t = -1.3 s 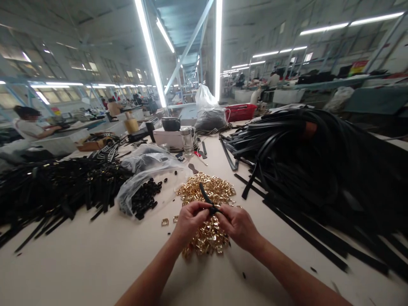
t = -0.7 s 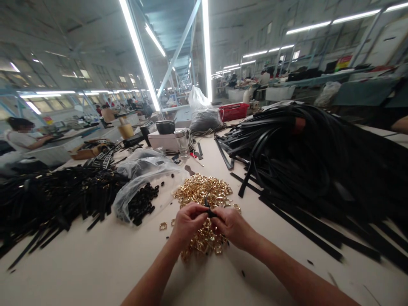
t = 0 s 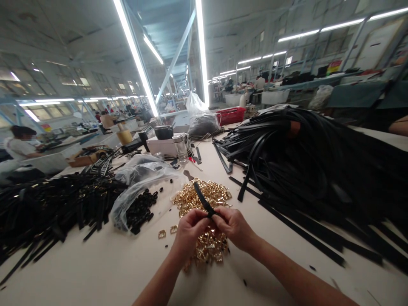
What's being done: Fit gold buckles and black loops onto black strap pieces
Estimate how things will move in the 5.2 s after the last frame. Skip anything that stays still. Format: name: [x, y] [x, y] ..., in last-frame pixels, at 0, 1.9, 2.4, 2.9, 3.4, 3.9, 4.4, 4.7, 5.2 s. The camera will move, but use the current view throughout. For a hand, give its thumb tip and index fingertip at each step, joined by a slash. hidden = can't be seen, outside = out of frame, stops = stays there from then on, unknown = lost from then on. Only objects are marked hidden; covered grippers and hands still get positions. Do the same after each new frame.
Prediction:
short black strap piece: [205, 202] hidden [175, 209] hidden hidden hidden hidden hidden hidden
short black strap piece: [242, 186] [242, 186] [242, 186] [242, 186] [237, 190] [232, 197] [203, 218] [207, 220] [213, 222]

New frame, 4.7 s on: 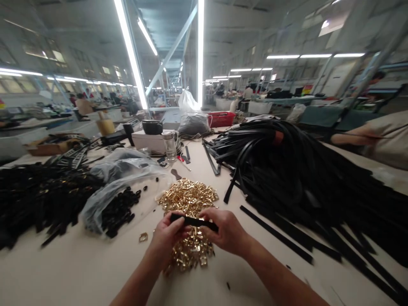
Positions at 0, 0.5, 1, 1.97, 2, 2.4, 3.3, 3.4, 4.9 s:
short black strap piece: [193, 222] [198, 223] [211, 222] [205, 224] [205, 224] [204, 224] [206, 219] [210, 214] [224, 200]
gold buckle: hidden hidden hidden [195, 229] [194, 229] [195, 226] [198, 219] [202, 213] hidden
left hand: [186, 219]/[181, 217] [183, 218]/[179, 207] [185, 221]/[187, 215] [195, 231]/[195, 232] [195, 231]/[195, 231] [189, 224]/[191, 227] [192, 227]/[194, 228] [195, 234]/[196, 240] [186, 273]/[179, 225]
right hand: [204, 227]/[200, 220] [198, 226]/[198, 221] [205, 220]/[203, 217] [198, 232]/[195, 225] [198, 231]/[195, 225] [200, 228]/[200, 226] [204, 222]/[206, 225] [208, 216]/[210, 219] [219, 199]/[218, 203]

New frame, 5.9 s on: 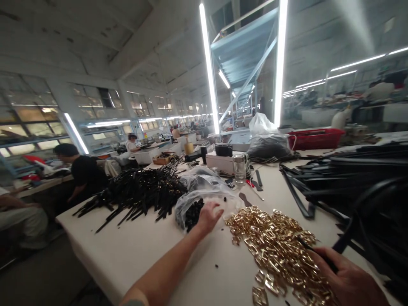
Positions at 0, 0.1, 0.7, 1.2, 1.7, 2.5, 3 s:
short black strap piece: [319, 253] [314, 251] [314, 254] [314, 257] [312, 256] [305, 268] [288, 270]
small black loop: hidden hidden hidden hidden hidden [251, 237] [269, 257]
left hand: [223, 211]/[222, 207] [212, 209]/[210, 205] [215, 218]/[213, 208] [211, 223]/[214, 223] [213, 225]/[215, 224] [249, 233]/[244, 236] [269, 254]/[262, 251]

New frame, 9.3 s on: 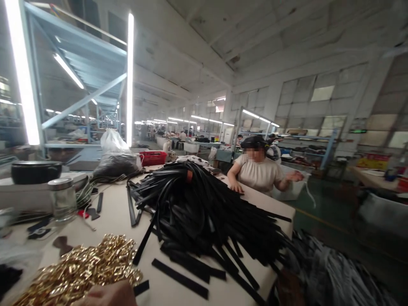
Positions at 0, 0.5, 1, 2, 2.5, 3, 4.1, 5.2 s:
short black strap piece: hidden [92, 297] [103, 285] [108, 278] [108, 277] [109, 277] [106, 282] outside

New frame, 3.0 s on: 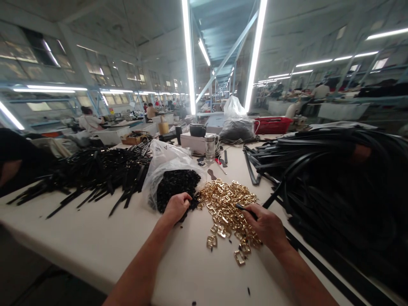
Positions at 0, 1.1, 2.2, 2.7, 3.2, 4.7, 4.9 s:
short black strap piece: [250, 212] [247, 214] [234, 221] [235, 220] [228, 225] [242, 221] [241, 221]
left hand: [186, 202]/[192, 201] [216, 241]/[216, 244] unknown
right hand: [245, 210]/[245, 213] [245, 214]/[246, 216] [228, 222]/[228, 216] [226, 221]/[227, 213] [225, 228]/[226, 223] [236, 216]/[236, 219] [237, 216]/[236, 217]

